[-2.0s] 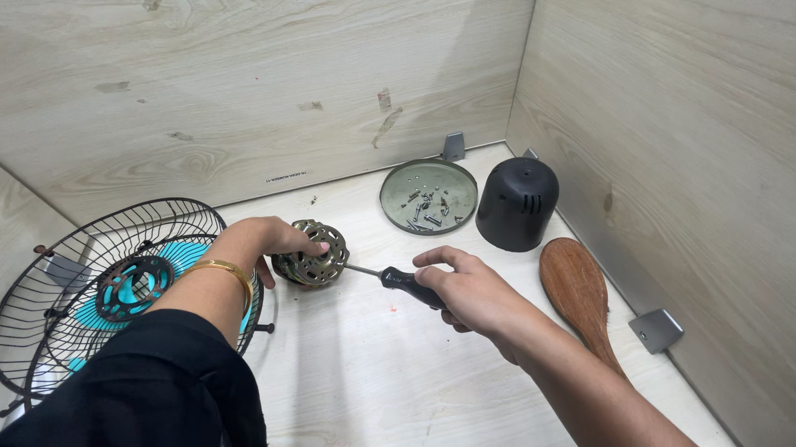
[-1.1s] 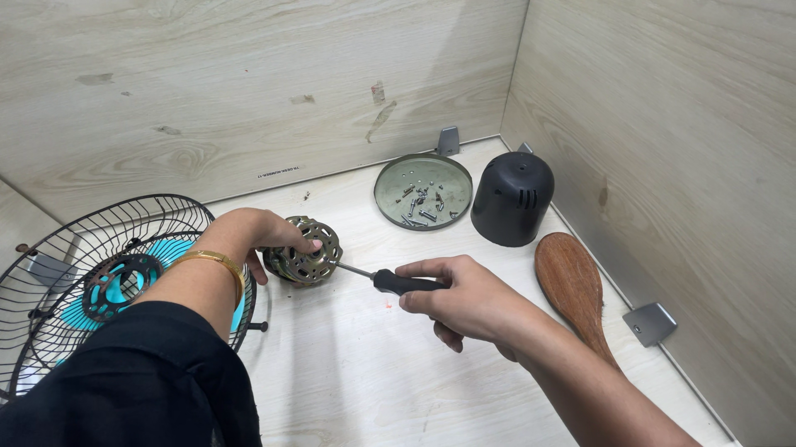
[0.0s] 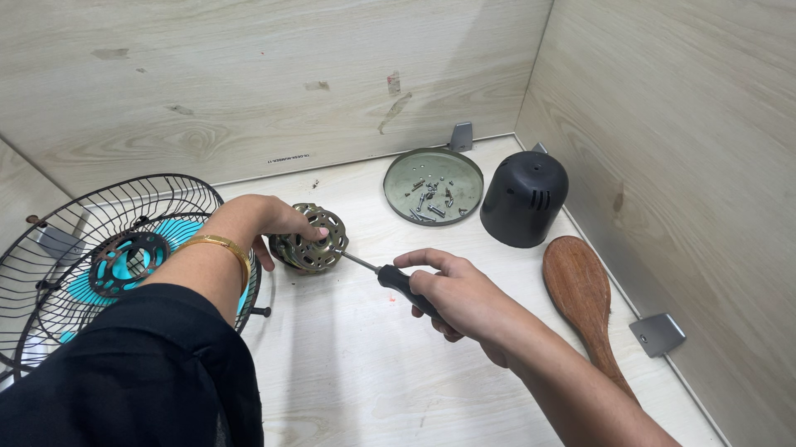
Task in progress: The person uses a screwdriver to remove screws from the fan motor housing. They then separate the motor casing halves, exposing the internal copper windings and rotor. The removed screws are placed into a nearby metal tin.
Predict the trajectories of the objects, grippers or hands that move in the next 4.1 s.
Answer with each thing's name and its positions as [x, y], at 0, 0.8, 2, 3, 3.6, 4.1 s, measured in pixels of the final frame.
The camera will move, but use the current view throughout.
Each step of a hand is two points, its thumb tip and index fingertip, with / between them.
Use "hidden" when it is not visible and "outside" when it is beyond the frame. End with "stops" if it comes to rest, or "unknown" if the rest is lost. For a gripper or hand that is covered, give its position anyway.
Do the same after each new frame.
right hand: [408, 284]/[400, 275] [402, 290]/[403, 278] [420, 283]/[411, 295] [418, 306]/[407, 280] [414, 304]/[408, 268] [415, 296]/[410, 277]

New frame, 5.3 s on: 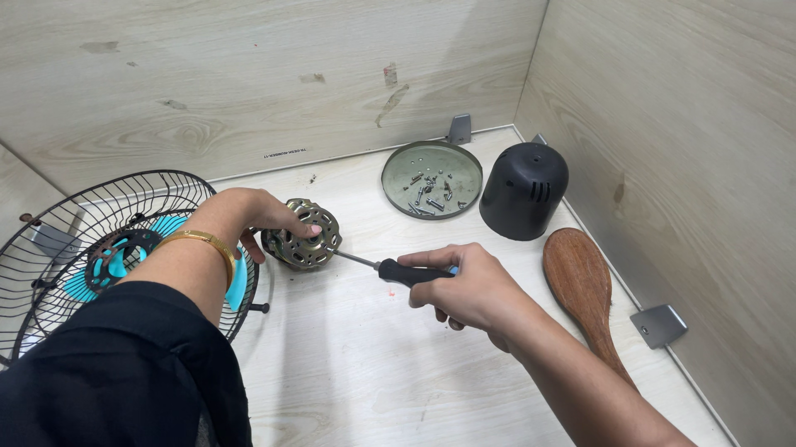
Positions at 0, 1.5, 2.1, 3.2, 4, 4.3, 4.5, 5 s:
right hand: [419, 301]/[406, 270] [410, 266]/[408, 280] [401, 276]/[418, 261] [406, 264]/[404, 280] [394, 268]/[415, 301] [420, 258]/[425, 291] [418, 259]/[415, 272] [419, 266]/[425, 279]

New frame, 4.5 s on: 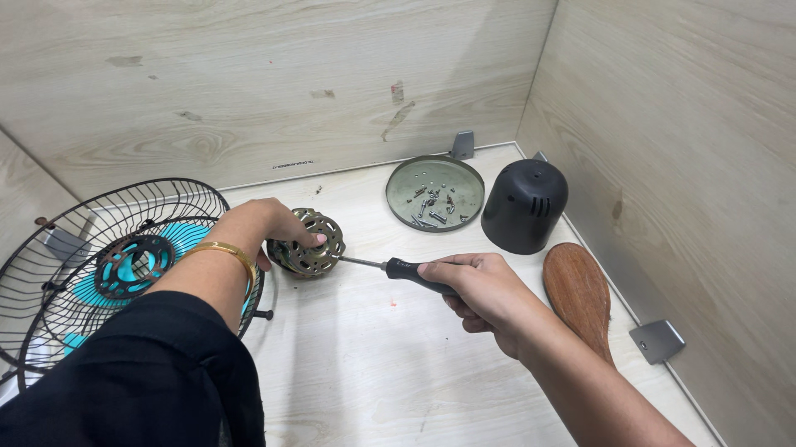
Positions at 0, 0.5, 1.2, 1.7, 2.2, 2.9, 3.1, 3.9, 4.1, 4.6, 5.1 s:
black-handled screwdriver: [405, 271] [405, 278] [406, 273] [403, 281] [403, 278] [400, 285] [399, 286] [404, 290] [402, 294] [401, 298] [401, 290]
right hand: [422, 270]/[418, 283] [422, 276]/[428, 290] [429, 265]/[428, 289] [434, 266]/[449, 301] [435, 255]/[407, 302] [430, 276]/[432, 299] [416, 301]/[412, 294] [429, 285]/[423, 307] [431, 295]/[406, 296] [423, 293]/[408, 301] [431, 280]/[409, 303]

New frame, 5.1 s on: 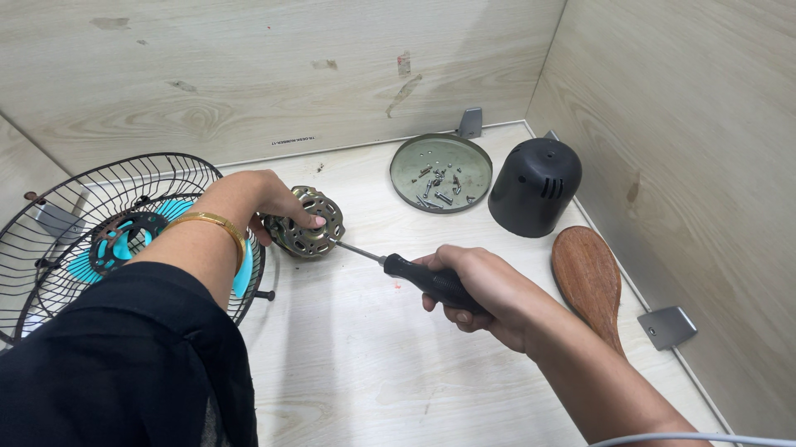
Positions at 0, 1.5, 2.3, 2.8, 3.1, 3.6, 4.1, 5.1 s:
black-handled screwdriver: [405, 269] [402, 271] [405, 269] [407, 269] [405, 267] [409, 263] [393, 270] [386, 278]
left hand: [321, 229]/[275, 216] [319, 228]/[274, 215] [320, 230]/[272, 215] [318, 230]/[272, 217] [320, 228]/[275, 217] [326, 232]/[280, 222] [327, 230]/[283, 221] [314, 235]/[292, 212]
right hand: [437, 260]/[413, 282] [425, 267]/[409, 260] [421, 261]/[425, 292] [422, 276]/[414, 271] [435, 262]/[422, 291] [427, 290]/[435, 266] [414, 277]/[412, 276] [425, 271]/[404, 294]

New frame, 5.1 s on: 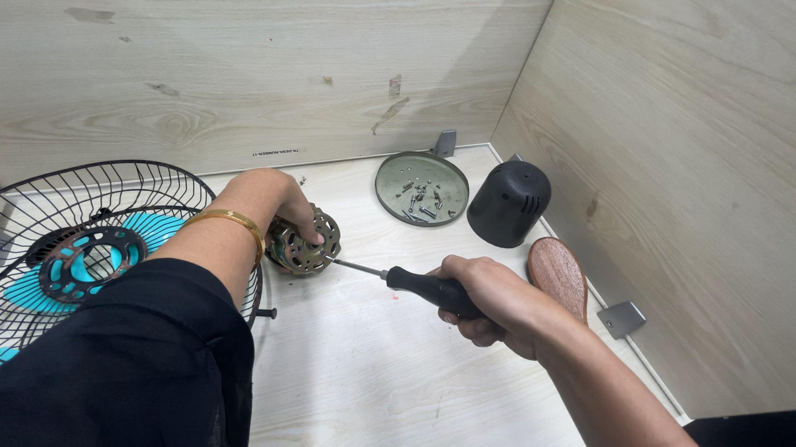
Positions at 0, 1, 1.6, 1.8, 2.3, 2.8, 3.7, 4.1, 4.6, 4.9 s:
black-handled screwdriver: [408, 282] [410, 279] [414, 289] [413, 291] [411, 292] [408, 288] [405, 291] [401, 298] [405, 295] [405, 292]
left hand: [313, 246]/[284, 224] [317, 247]/[268, 221] [316, 254]/[271, 225] [317, 251]/[272, 226] [316, 254]/[275, 218] [313, 253]/[274, 217] [319, 242]/[283, 222] [332, 249]/[288, 239] [334, 259]/[292, 237] [339, 255]/[294, 232]
right hand: [448, 273]/[424, 297] [427, 292]/[430, 295] [437, 282]/[445, 310] [447, 277]/[450, 311] [440, 282]/[452, 308] [442, 277]/[430, 304] [429, 273]/[404, 310] [414, 291]/[417, 321] [428, 283]/[421, 306] [424, 273]/[405, 310]

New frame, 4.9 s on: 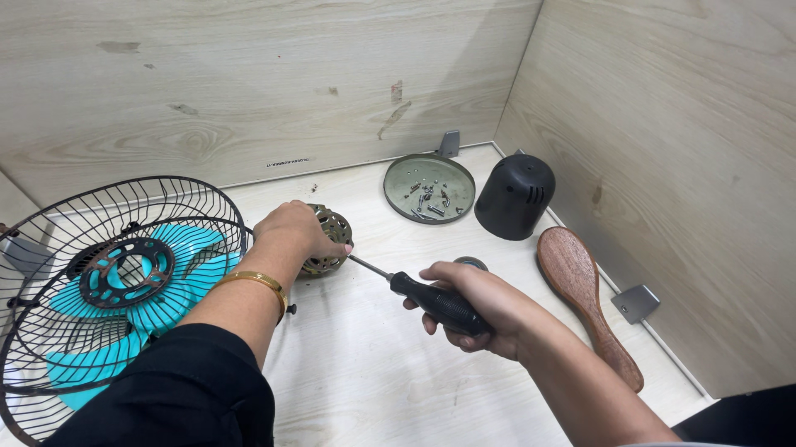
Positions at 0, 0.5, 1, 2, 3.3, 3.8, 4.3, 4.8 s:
black-handled screwdriver: [413, 291] [410, 291] [406, 297] [417, 289] [401, 310] [401, 319] stops
left hand: [349, 259]/[305, 240] [349, 261]/[304, 246] [347, 263]/[303, 246] [344, 265]/[297, 240] [347, 267]/[293, 227] stops
right hand: [431, 272]/[414, 308] [421, 280]/[427, 301] [422, 284]/[404, 312] [435, 284]/[434, 301] [395, 297]/[389, 322] [405, 303]/[396, 330] [410, 301]/[393, 330] [410, 300]/[387, 334]

